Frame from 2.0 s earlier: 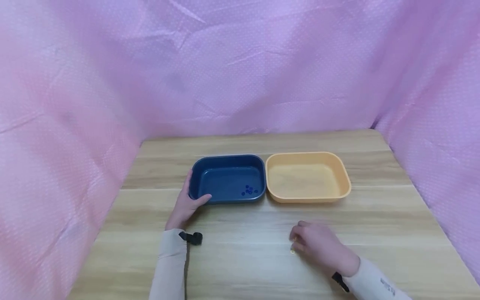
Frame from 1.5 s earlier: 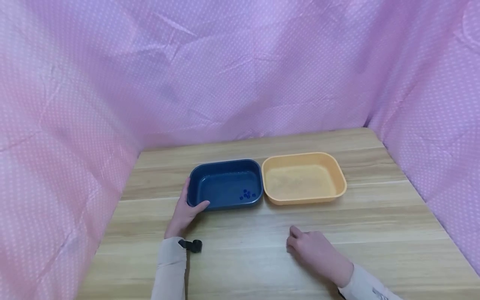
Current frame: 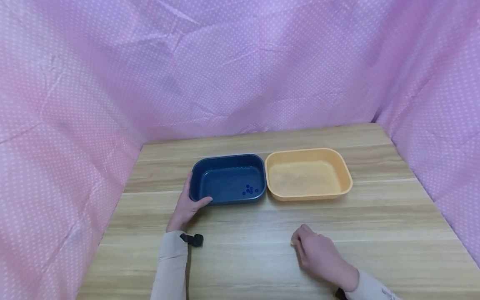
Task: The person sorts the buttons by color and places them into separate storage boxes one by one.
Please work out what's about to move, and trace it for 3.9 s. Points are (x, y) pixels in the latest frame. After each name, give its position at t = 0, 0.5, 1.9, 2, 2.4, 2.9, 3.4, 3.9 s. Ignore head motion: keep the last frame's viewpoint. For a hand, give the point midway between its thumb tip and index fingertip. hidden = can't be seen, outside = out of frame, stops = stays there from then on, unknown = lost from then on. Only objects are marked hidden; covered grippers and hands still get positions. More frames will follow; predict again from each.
small yellow button: (293, 243) (300, 213) (308, 185) (306, 190) stops
right hand: (294, 245) (302, 223) (309, 191) (299, 210) (293, 238) (298, 242) stops

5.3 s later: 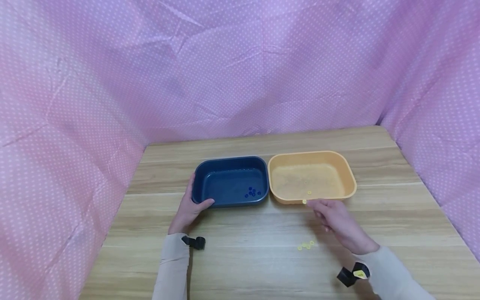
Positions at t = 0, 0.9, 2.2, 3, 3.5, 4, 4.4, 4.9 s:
small yellow button: (305, 202) (317, 189) (310, 197) (310, 197) hidden hidden hidden hidden
small yellow button: (300, 247) (300, 247) hidden hidden (287, 248) (295, 217) (306, 199) (315, 188)
right hand: (308, 209) (318, 193) (302, 250) (304, 251) (291, 252) (298, 225) (312, 209) (323, 196)

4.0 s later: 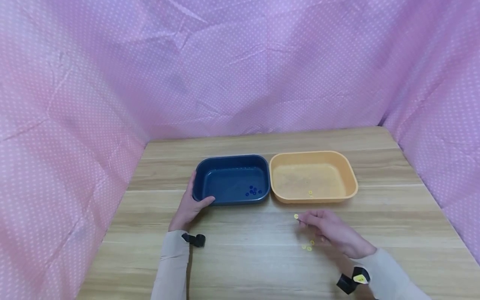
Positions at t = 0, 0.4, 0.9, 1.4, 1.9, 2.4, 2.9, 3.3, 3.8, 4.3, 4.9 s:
small yellow button: (296, 217) (307, 199) (316, 188) (316, 195) stops
small yellow button: (305, 247) (305, 247) (305, 247) (305, 247) (305, 247) (305, 247) hidden hidden hidden (299, 237) (302, 216)
right hand: (299, 224) (314, 208) (325, 196) (325, 190) (306, 217) (304, 245) (305, 248) (305, 246) (310, 245) (302, 240) (304, 225)

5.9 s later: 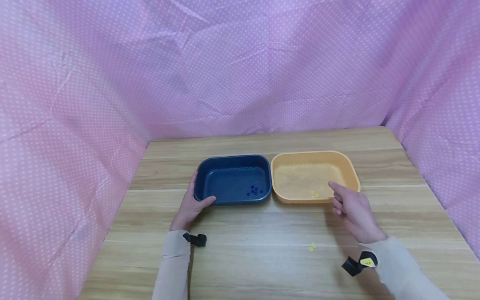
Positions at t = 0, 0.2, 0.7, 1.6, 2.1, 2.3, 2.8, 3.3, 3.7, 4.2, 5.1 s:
small yellow button: (314, 245) (314, 245) hidden hidden (307, 234) (307, 226) (309, 220) (325, 187) (334, 178) (324, 193) (324, 193)
right hand: (335, 191) (331, 191) (315, 246) (317, 249) (310, 240) (309, 233) (312, 228) (333, 196) (342, 185) (313, 219) (314, 255)

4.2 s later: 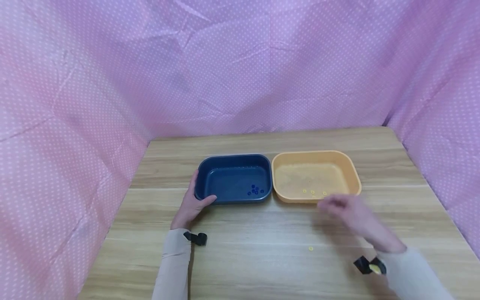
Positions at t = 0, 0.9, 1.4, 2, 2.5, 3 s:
small yellow button: (311, 248) hidden hidden (309, 229) (327, 194) hidden
right hand: (314, 219) (315, 254) (316, 256) (312, 233) (335, 203) unknown

